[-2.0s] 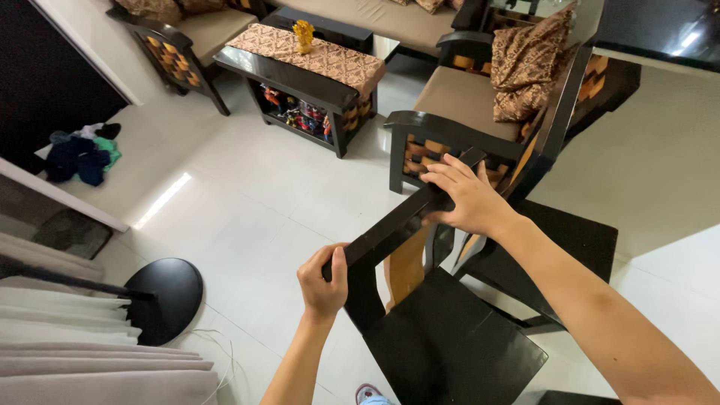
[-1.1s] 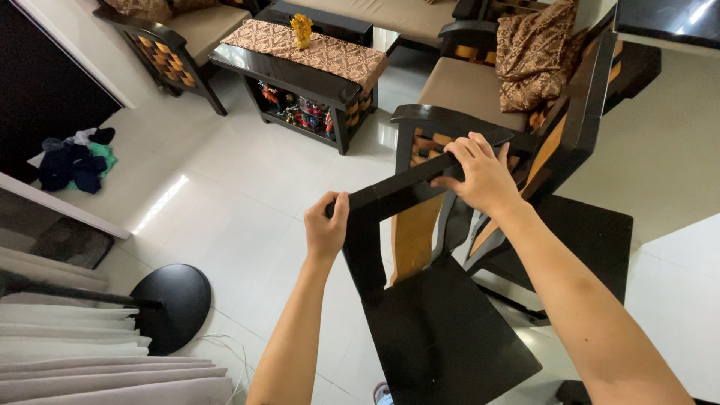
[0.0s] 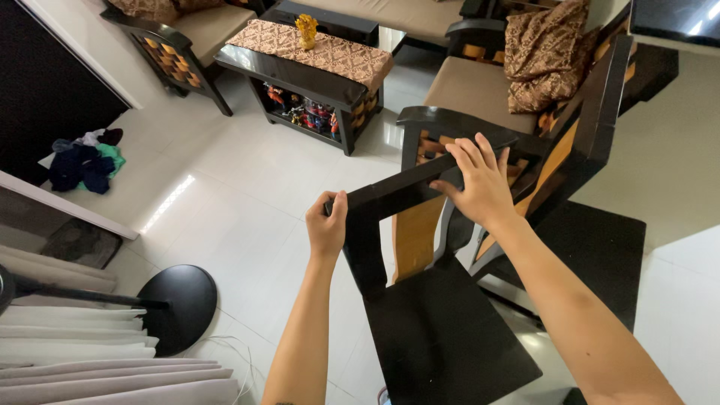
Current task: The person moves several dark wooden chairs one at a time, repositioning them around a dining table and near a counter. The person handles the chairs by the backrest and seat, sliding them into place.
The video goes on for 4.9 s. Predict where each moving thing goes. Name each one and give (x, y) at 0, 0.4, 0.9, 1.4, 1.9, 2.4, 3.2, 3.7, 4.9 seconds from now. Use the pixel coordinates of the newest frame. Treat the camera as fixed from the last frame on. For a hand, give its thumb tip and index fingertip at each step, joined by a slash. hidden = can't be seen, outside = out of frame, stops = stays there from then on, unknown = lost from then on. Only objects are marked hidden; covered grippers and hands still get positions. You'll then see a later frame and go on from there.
dark wooden chair with tan back slat: (423, 275) (425, 262) (428, 249) (420, 225) (401, 213) (394, 208) (374, 194) (365, 197) (365, 193)
left hand: (343, 193)/(348, 208) (334, 191)/(341, 206) (328, 181)/(344, 196) (320, 145)/(332, 159) (313, 126)/(323, 141) (311, 120)/(318, 133) (303, 105)/(310, 117) (303, 105)/(310, 115) (305, 96)/(311, 109)
right hand: (431, 187)/(449, 147) (492, 159)/(518, 134) (491, 154)/(505, 138) (473, 124)/(485, 108) (461, 117)/(478, 103) (459, 111)/(476, 98) (450, 103)/(468, 93) (450, 110)/(472, 102) (453, 101)/(480, 90)

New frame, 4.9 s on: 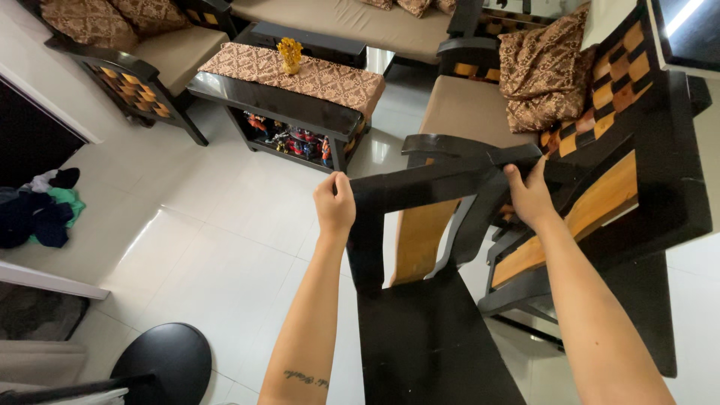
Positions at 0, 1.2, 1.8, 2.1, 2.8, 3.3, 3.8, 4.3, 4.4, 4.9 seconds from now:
dark wooden chair with tan back slat: (421, 279) (438, 257) (435, 250) (439, 245) (446, 234) (448, 228) (438, 234) (428, 239) (429, 239) (430, 229)
left hand: (340, 173)/(346, 186) (351, 161)/(356, 174) (350, 144)/(355, 160) (353, 145)/(357, 160) (373, 125)/(377, 142) (372, 127)/(376, 145) (359, 138)/(365, 157) (350, 167)/(356, 167) (350, 166)/(356, 166) (345, 156)/(355, 164)
right hand: (508, 165)/(529, 147) (510, 155)/(529, 145) (507, 157)/(524, 146) (510, 152)/(526, 139) (523, 138)/(549, 129) (517, 124)/(528, 111) (513, 135)/(520, 125) (510, 157)/(520, 146) (509, 156)/(521, 144) (494, 141)/(506, 130)

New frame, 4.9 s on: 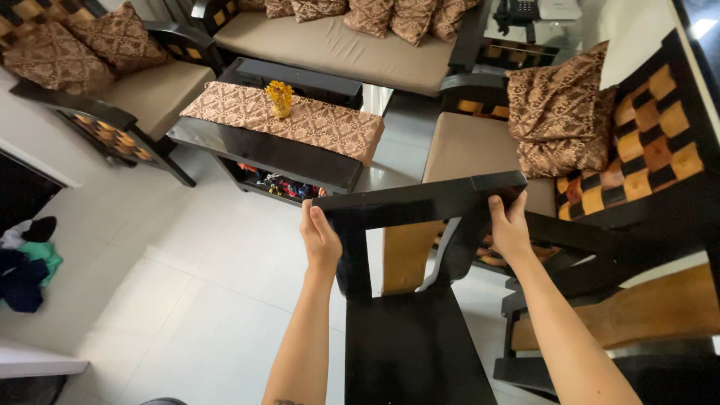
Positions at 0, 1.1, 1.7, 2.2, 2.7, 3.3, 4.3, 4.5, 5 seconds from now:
dark wooden chair with tan back slat: (405, 292) (379, 236) (376, 230) (371, 237) (366, 233) (355, 237) stops
dark wooden chair with tan back slat: (636, 324) (636, 324) (636, 324) (636, 324) (636, 324) (636, 324) (636, 324) (636, 324) (649, 355)
left hand: (313, 206)/(327, 211) (294, 125)/(303, 126) (300, 125)/(308, 125) (308, 117)/(311, 116) (298, 119)/(305, 125) (350, 141)/(352, 133) (719, 404)/(683, 305) outside/(698, 306) outside/(709, 314)
right hand: (493, 196)/(511, 182) (452, 122)/(474, 116) (456, 130)/(481, 123) (462, 156)/(504, 160) (440, 148)/(475, 145) (462, 214)/(467, 192) outside outside outside

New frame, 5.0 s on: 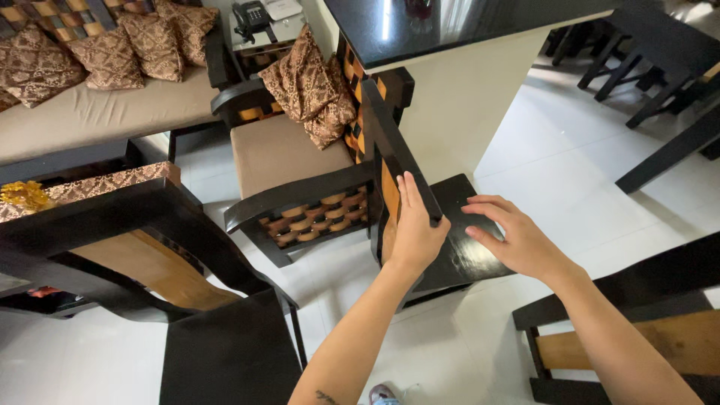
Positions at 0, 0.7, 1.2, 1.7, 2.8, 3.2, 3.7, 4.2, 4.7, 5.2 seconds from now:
dark wooden chair with tan back slat: (425, 216) (396, 254) (348, 265) (323, 267) (336, 242) (332, 237) (325, 232) (318, 234) (307, 223) (305, 217)
left hand: (446, 219)/(403, 173) (380, 245)/(363, 185) (282, 240)/(291, 184) (249, 225)/(259, 175) (237, 210)/(226, 183) (218, 212)/(192, 206) (210, 193)/(191, 189) (211, 180)/(199, 175) (199, 143)/(191, 141) (200, 135)/(195, 133)
right hand: (469, 233)/(465, 212) (437, 257)/(432, 236) (381, 272)/(377, 247) (355, 274)/(352, 252) (365, 145)/(357, 132) (329, 112)/(333, 74) (328, 118)/(336, 77) (328, 116)/(340, 76) (324, 107)/(346, 72) (320, 106)/(347, 74)

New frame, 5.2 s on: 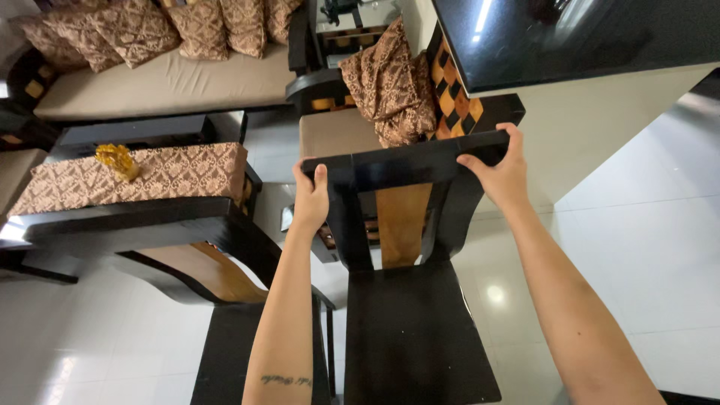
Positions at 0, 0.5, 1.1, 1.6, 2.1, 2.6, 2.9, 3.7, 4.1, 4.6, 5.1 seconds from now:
dark wooden chair with tan back slat: (405, 266) (399, 265) (396, 264) (397, 265) (413, 241) stops
left hand: (321, 167)/(313, 161) (318, 168)/(315, 171) (317, 165)/(317, 171) (322, 163)/(320, 165) (340, 170)/(321, 153) (384, 213)/(376, 195) (404, 238)/(400, 218) (551, 272)/(544, 252) (610, 307)/(599, 286) (610, 369)/(598, 343) outside
right hand: (459, 159)/(498, 129) (458, 163)/(495, 132) (452, 154)/(485, 124) (461, 155)/(495, 124) (492, 160)/(497, 143) (536, 211)/(528, 209) (572, 248)/(562, 243) outside/(708, 291) outside/(719, 302) outside outside

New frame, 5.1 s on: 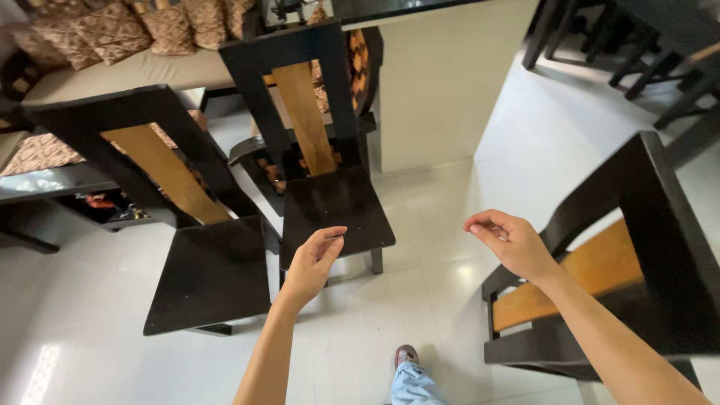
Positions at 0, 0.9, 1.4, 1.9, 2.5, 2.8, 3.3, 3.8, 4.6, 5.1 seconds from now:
dark wooden chair with tan back slat: (594, 281) (594, 281) (594, 281) (589, 295) (573, 286) (575, 287) (551, 279) (540, 283) (530, 281) (527, 277)
left hand: (340, 242)/(344, 231) (462, 252)/(457, 230) (570, 253)/(562, 232) outside/(671, 222) outside/(668, 211) outside/(662, 203) (667, 225)/(637, 167) (647, 223)/(653, 169) (622, 208)/(629, 160) (613, 204)/(588, 189)
right hand: (475, 229)/(467, 227) (686, 273)/(671, 258) outside (678, 183)/(663, 175) (645, 174)/(627, 152) (640, 164)/(624, 144) (629, 150)/(623, 139) (634, 156)/(637, 150) (639, 143)/(644, 147) (623, 141)/(629, 144)

